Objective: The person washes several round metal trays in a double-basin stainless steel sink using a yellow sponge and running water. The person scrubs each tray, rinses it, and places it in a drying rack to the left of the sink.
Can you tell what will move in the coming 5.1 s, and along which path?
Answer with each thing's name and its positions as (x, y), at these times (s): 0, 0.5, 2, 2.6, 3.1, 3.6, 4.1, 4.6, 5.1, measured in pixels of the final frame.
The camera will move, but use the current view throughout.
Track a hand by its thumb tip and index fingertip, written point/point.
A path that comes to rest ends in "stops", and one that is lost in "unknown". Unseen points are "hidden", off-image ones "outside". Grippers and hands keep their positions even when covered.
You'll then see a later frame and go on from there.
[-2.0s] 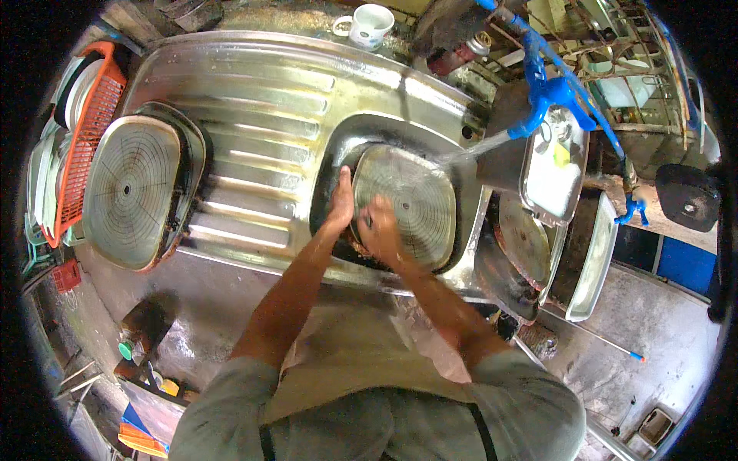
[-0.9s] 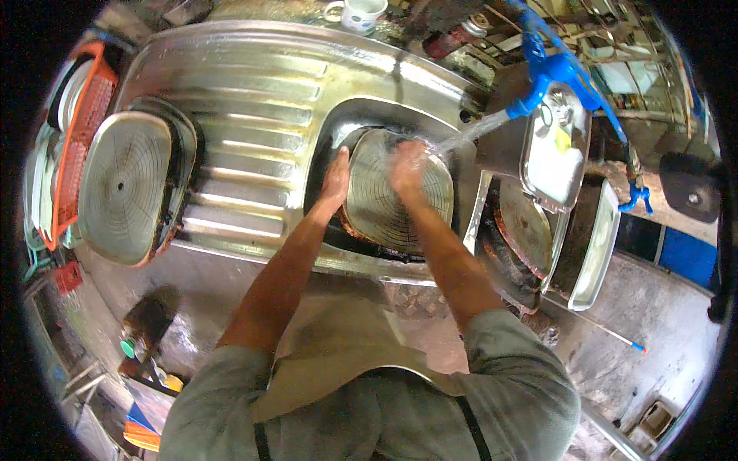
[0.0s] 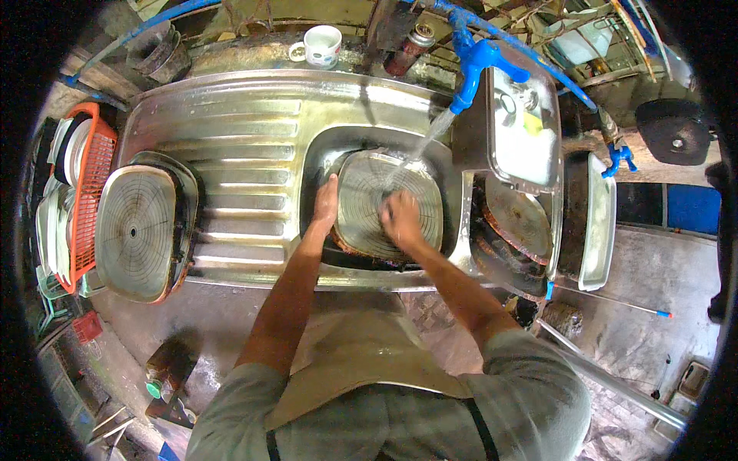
ridged metal grill tray: (389, 205) (390, 207) (396, 208) (390, 207) (387, 207) (395, 208) (391, 208) (410, 193) (414, 191)
steel wool scrubber: (390, 203) (385, 106) stops
yellow sponge: (533, 122) (533, 122) (361, 175) (399, 183) (428, 235) (353, 199) (441, 221) (541, 128) (541, 128)
left hand: (333, 173)/(340, 185) (341, 188)/(339, 185) (349, 177)/(353, 185) (341, 178)/(343, 193) (341, 184)/(340, 185) (339, 172)/(338, 183) (338, 179)/(334, 179) (386, 162)/(381, 137) (403, 152)/(388, 128)
right hand: (384, 212)/(390, 200) (472, 135)/(472, 115) (368, 188)/(363, 162) (392, 198)/(389, 181) (427, 244)/(430, 240) (352, 207)/(354, 192) (453, 216)/(453, 207) (510, 138)/(524, 137) (507, 143)/(511, 145)

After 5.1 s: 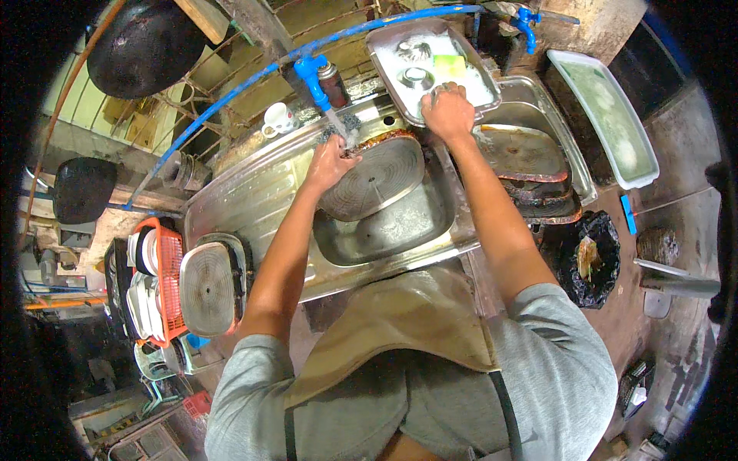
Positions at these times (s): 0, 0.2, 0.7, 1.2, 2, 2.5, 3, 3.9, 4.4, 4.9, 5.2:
ridged metal grill tray: (372, 179) (369, 178) (345, 186) (364, 178) (377, 182) (325, 193) (201, 279) (208, 273) stops
ridged metal grill tray: (520, 153) (520, 153) (520, 153) (520, 153) (520, 153) (520, 148) (530, 146) (357, 205) (377, 206) (385, 206) (390, 209)
steel wool scrubber: (344, 126) (344, 126) (344, 126) (344, 126) (344, 126) (344, 126) (344, 126) (344, 126) (339, 147) (387, 201) (385, 205)
left hand: (359, 158)/(340, 148) (356, 157)/(338, 146) (299, 176)/(297, 174) (319, 196)/(322, 199) (336, 213)/(352, 204) (282, 202)/(282, 209) (187, 316)/(189, 315) (314, 241)/(316, 231) (340, 217)/(340, 213) (346, 216)/(351, 208) (352, 225)/(354, 217)
right hand: (428, 97)/(440, 96) (426, 97)/(437, 96) (338, 112)/(330, 120) (337, 127)/(334, 122) (360, 123)/(350, 131) (559, 154)/(567, 163) (573, 155)/(573, 146) (418, 191)/(412, 172) (344, 153)/(338, 137) (380, 199)/(385, 197) (384, 209)/(387, 206)

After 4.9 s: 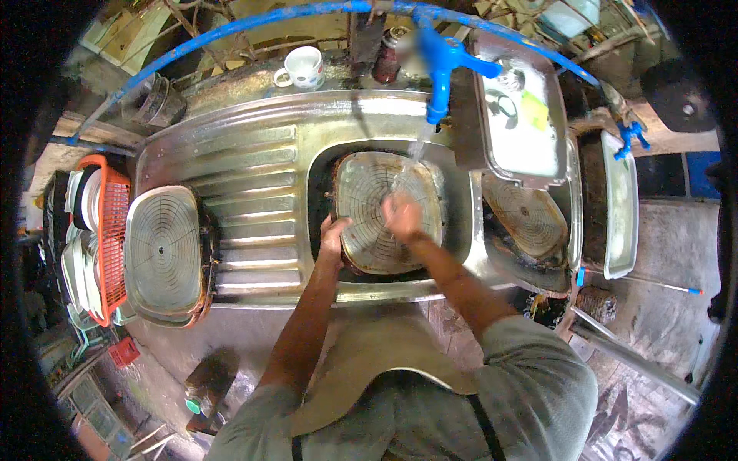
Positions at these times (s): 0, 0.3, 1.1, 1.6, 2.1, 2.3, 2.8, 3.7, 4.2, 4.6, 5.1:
steel wool scrubber: (393, 207) (386, 208) (422, 180) (425, 176) (431, 186) (412, 175) (438, 218) (381, 250) (442, 241) (442, 238) (375, 230)
left hand: (347, 215)/(352, 204) (349, 224)/(350, 213) (348, 222)/(353, 213) (346, 222)/(350, 212) (351, 220)/(356, 210) (357, 215)/(362, 205) (352, 212)/(357, 201) (332, 187)/(351, 196) stops
right hand: (386, 203)/(392, 202) (384, 211)/(388, 209) (412, 172)/(420, 171) (417, 176)/(419, 167) (430, 187)/(431, 183) (408, 171)/(410, 169) (437, 229)/(442, 219) (381, 258)/(381, 258) (441, 249)/(441, 242) (443, 245)/(441, 242) (377, 230)/(379, 227)

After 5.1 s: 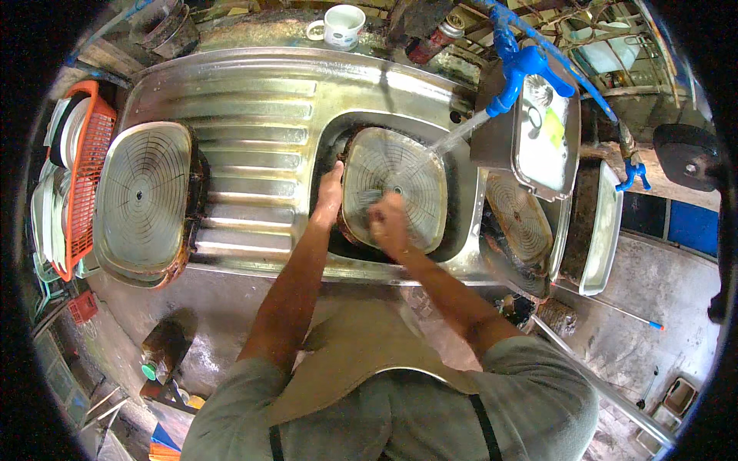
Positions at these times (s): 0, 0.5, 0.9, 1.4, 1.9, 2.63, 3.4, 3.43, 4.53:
steel wool scrubber: (376, 207) (380, 186) (400, 216) (348, 92) stops
yellow sponge: (553, 127) (553, 127) (553, 127) (549, 123) (563, 130) (389, 147) (335, 184) (336, 200) (414, 191)
right hand: (375, 208)/(377, 205) (375, 185)/(378, 185) (396, 195)/(394, 195) (540, 133)/(566, 102) (558, 133)/(557, 122) (391, 167)/(393, 148) (339, 194)/(346, 179) (345, 210)/(350, 196) (397, 198)/(430, 187)

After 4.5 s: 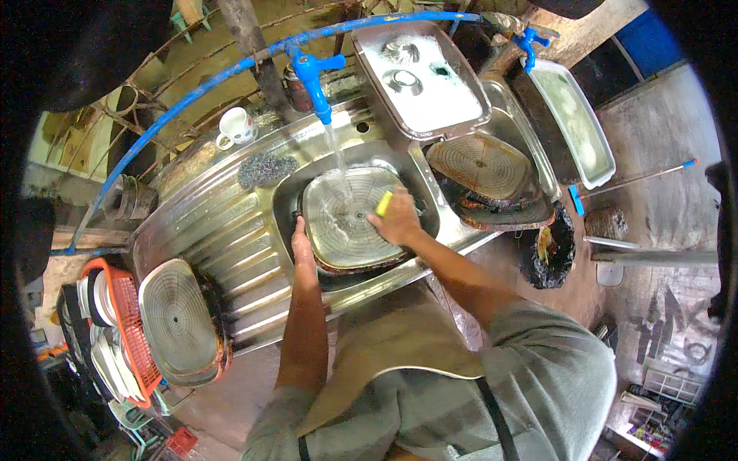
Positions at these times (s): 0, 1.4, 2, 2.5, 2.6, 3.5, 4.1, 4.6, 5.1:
ridged metal grill tray: (357, 216) (346, 201) (358, 191) (357, 190) (350, 190) (324, 208) (347, 194) (323, 197) (357, 184)
yellow sponge: (385, 204) (446, 74) stops
blue faucet handle: (331, 63) (331, 63) (331, 63) (317, 61) (308, 64) (337, 60) stops
left hand: (301, 216)/(316, 218) (291, 243)/(288, 228) (294, 192)/(298, 186) (356, 166)/(333, 147) (352, 167)/(327, 151) (309, 165)/(297, 152) (299, 222)/(295, 213) (310, 178)/(288, 172) (352, 160)/(332, 139)
right hand: (373, 218)/(395, 192) (340, 153)/(342, 130) (411, 196)/(410, 184) (318, 46)/(307, 43) (312, 47)/(297, 47) (330, 115)/(317, 123) (320, 110)/(312, 138) (363, 140)/(354, 148) (517, 165)/(526, 163)

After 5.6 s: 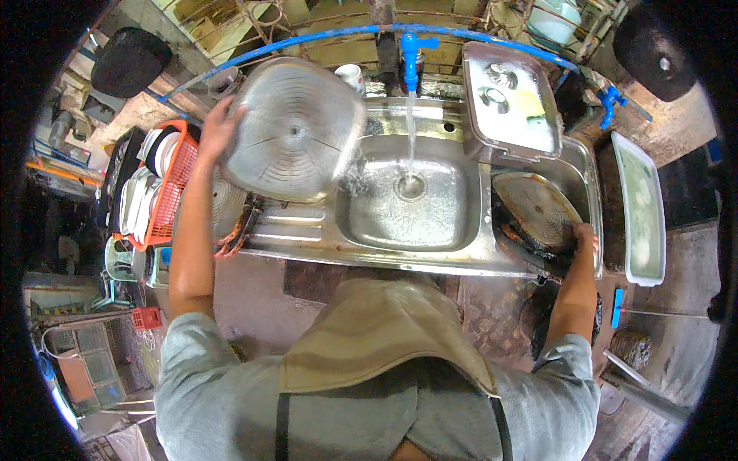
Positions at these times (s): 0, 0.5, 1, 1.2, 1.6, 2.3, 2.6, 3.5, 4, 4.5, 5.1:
ridged metal grill tray: (295, 131) (210, 190) (220, 187) stops
ridged metal grill tray: (537, 209) (553, 205) (568, 248) (515, 253) (397, 194) (413, 196) (426, 202) (435, 203) (424, 199) (425, 198) (422, 194)
steel wool scrubber: (364, 117) (364, 117) (364, 117) (364, 117) (364, 117) (430, 187) (387, 176) (441, 172) (451, 179) (423, 182) (412, 169)
left hand: (253, 104)/(246, 94) (192, 218)/(193, 219) (274, 210)/(278, 204) (390, 194)/(405, 197) (352, 193)/(356, 176) (384, 204)/(375, 193) (373, 193)/(377, 199) (399, 202)/(392, 201) (398, 197)/(392, 196) stops
right hand: (581, 223)/(591, 231) (603, 218)/(600, 218) (602, 299)/(621, 284) (564, 299)/(579, 270) (463, 179)/(471, 162) (422, 195)/(428, 182) (379, 189)/(383, 185) (429, 179)/(431, 174) (446, 186)/(448, 182) (422, 188)/(423, 175) (428, 180)/(427, 174)

